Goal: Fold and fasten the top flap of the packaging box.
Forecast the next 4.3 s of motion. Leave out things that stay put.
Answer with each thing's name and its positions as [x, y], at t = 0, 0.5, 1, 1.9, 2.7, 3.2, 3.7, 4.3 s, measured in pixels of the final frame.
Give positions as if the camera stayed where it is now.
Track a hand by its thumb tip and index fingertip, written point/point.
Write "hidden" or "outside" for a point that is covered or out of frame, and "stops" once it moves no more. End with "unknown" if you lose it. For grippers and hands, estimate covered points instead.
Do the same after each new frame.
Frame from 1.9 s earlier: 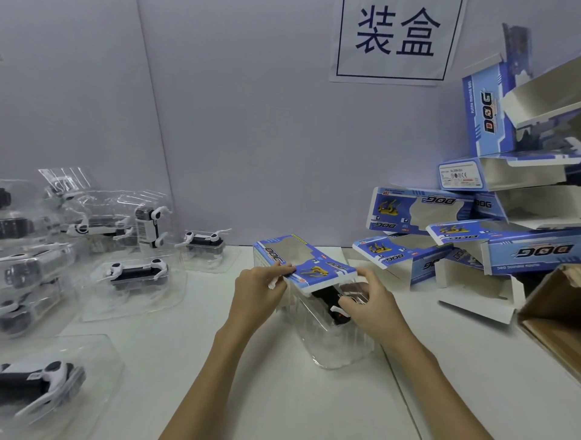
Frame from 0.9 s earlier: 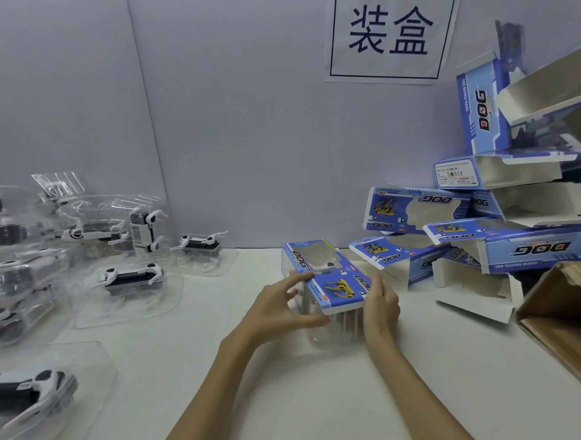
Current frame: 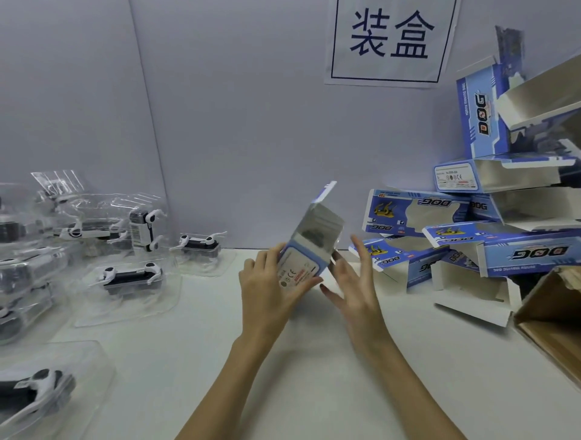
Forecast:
blue DOG packaging box: [307, 249] [315, 262] [330, 280] [309, 289] [304, 283] [315, 291] [311, 294] [310, 296]
clear blister tray with toy dog: [313, 274] [304, 257] [323, 284] [302, 310] [298, 251] hidden hidden hidden
left hand: [319, 275]/[288, 244] [315, 291]/[295, 244] [300, 254]/[292, 239] [301, 252]/[290, 232] [280, 242]/[299, 233] [303, 251]/[263, 221] [299, 258]/[295, 235] [302, 261]/[294, 246]
right hand: [331, 266]/[352, 237] [343, 265]/[370, 237] [356, 269]/[366, 232] [330, 250]/[329, 234] [295, 279]/[325, 235] [337, 283]/[368, 222] [339, 263]/[344, 238] [348, 242]/[341, 244]

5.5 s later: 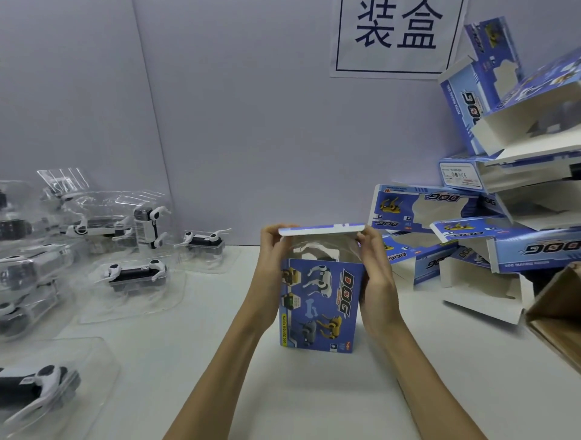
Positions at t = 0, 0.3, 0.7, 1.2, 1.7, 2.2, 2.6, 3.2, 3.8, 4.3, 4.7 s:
left hand: [288, 232]/[295, 232] [303, 236]/[298, 237] [297, 240]/[302, 238] [319, 256]/[298, 217] [316, 252]/[300, 220] [291, 239]/[299, 227] [289, 246]/[301, 236] [296, 237]/[302, 236] [296, 239]/[302, 236] [326, 243]/[289, 219] [311, 251]/[303, 236]
right hand: [358, 235]/[349, 226] [342, 247]/[344, 247] [347, 247]/[339, 241] [332, 235]/[316, 225] [304, 248]/[283, 231] [303, 248]/[281, 235] [303, 251]/[277, 239] [341, 253]/[326, 241] [346, 247]/[324, 240] [343, 250]/[330, 235] [332, 249]/[322, 235]

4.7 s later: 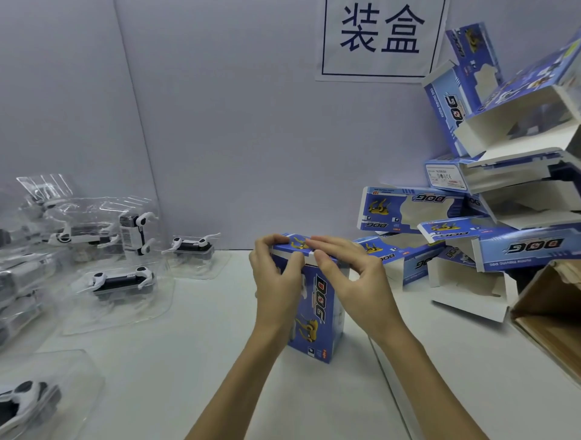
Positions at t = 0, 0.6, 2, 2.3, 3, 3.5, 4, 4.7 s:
blue DOG packaging box: [315, 299] [315, 299] [310, 298] [315, 294] [310, 279] [305, 278] [310, 263] [318, 250]
clear blister tray with toy dog: hidden hidden hidden hidden hidden hidden [307, 255] [319, 245]
left hand: [299, 255]/[290, 240] [302, 243]/[307, 245] [274, 246]/[296, 255] [287, 247]/[301, 250] [330, 288]/[298, 239] [333, 308]/[323, 258] [295, 261]/[278, 241] [286, 250]/[281, 234]
right hand: [319, 253]/[309, 239] [316, 271]/[316, 243] [316, 271]/[311, 257] [330, 265]/[342, 230] [337, 270]/[344, 264] [344, 271]/[336, 268] [344, 272]/[349, 251] [368, 259]/[354, 262]

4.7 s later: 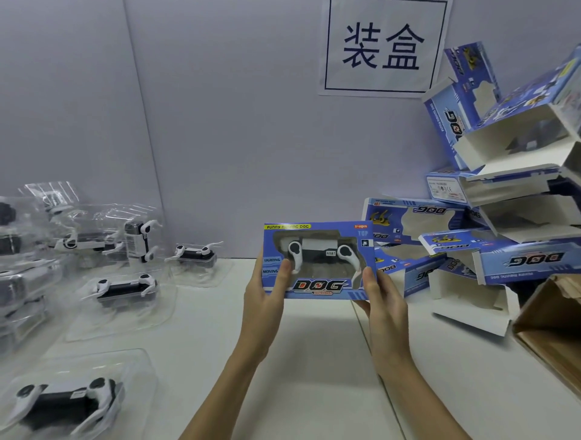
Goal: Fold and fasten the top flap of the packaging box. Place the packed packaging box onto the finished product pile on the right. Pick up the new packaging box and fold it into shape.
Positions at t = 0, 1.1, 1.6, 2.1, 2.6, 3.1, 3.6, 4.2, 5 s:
blue DOG packaging box: [318, 261] [305, 279] [351, 246] outside outside hidden hidden hidden hidden
clear blister tray with toy dog: [320, 257] [305, 275] [359, 235] outside outside hidden hidden hidden hidden
blue DOG packaging box: hidden hidden outside outside outside outside outside [544, 346] [385, 265]
blue DOG packaging box: [522, 120] [522, 120] [522, 120] [522, 120] [522, 120] [522, 120] [349, 261] [370, 266] [371, 234]
left hand: [287, 260]/[282, 245] [265, 261]/[275, 277] [225, 255]/[258, 263] [247, 261]/[280, 280] [263, 266]/[290, 290] [288, 272]/[294, 270] [326, 283]/[295, 246] [336, 303]/[338, 259] [332, 313]/[328, 274]
right hand: [368, 271]/[354, 273] [346, 285]/[344, 284] [376, 263]/[374, 258] outside/[577, 291] [575, 307]/[579, 304] [396, 278]/[403, 275] [350, 302]/[377, 252] [475, 293]/[448, 269] [362, 248]/[351, 239]

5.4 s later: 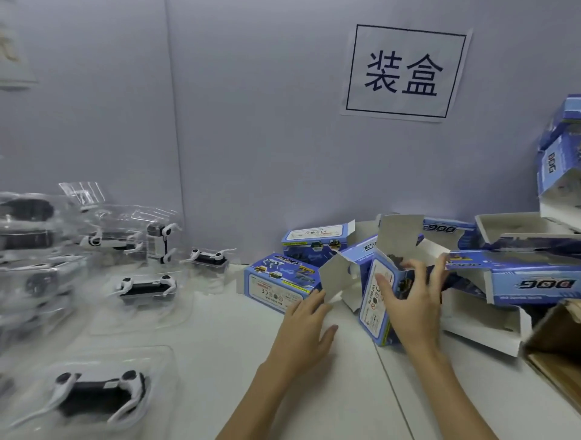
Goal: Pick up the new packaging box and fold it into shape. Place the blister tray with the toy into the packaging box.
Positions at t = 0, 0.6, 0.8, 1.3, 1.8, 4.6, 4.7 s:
blue DOG packaging box: [399, 290] [353, 296] [343, 299] [329, 317] [338, 309] hidden [300, 295]
clear blister tray with toy dog: [95, 397] [95, 397] [95, 397] [95, 397] [95, 397] [203, 198] [230, 170]
left hand: [336, 322]/[334, 298] [329, 292]/[323, 274] [337, 311]/[306, 259] [326, 289]/[305, 260] [327, 289]/[297, 255] unknown
right hand: [379, 279]/[399, 269] [388, 269]/[411, 242] [381, 273]/[386, 247] [346, 290]/[351, 269] [353, 287]/[378, 250] [242, 201]/[247, 209] [272, 175]/[272, 186]

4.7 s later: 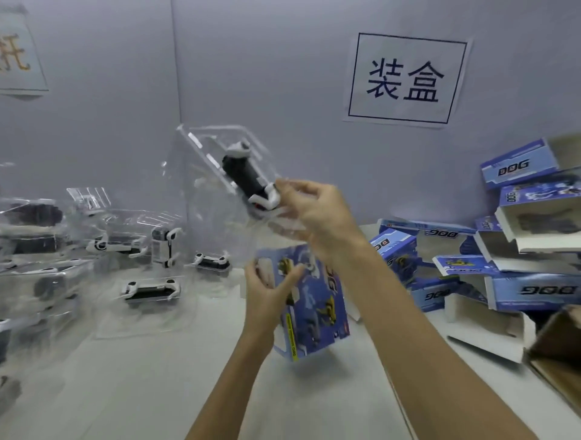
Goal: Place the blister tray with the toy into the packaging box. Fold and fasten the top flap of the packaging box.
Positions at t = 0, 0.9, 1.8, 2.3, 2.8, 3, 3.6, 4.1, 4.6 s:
blue DOG packaging box: [304, 299] [244, 285] [261, 291] [300, 315] [324, 326] [326, 333] [344, 331] [333, 309] [338, 315]
clear blister tray with toy dog: [238, 180] [339, 275] [325, 251] [310, 267] [322, 278] [327, 284] [352, 270] [333, 323] [341, 335]
left hand: [306, 264]/[273, 250] [281, 293]/[267, 253] [296, 295]/[283, 238] [315, 292]/[293, 245] [324, 297]/[312, 268] [333, 303]/[321, 286] [319, 274]/[300, 242] [330, 284]/[314, 256] [318, 275]/[318, 267]
right hand: [276, 182]/[277, 192] [361, 268]/[345, 257] [366, 241]/[360, 232] [342, 255]/[321, 259] [356, 266]/[339, 265] [353, 274]/[340, 276] [356, 274]/[359, 256] [364, 273]/[361, 253] [368, 273]/[359, 265]

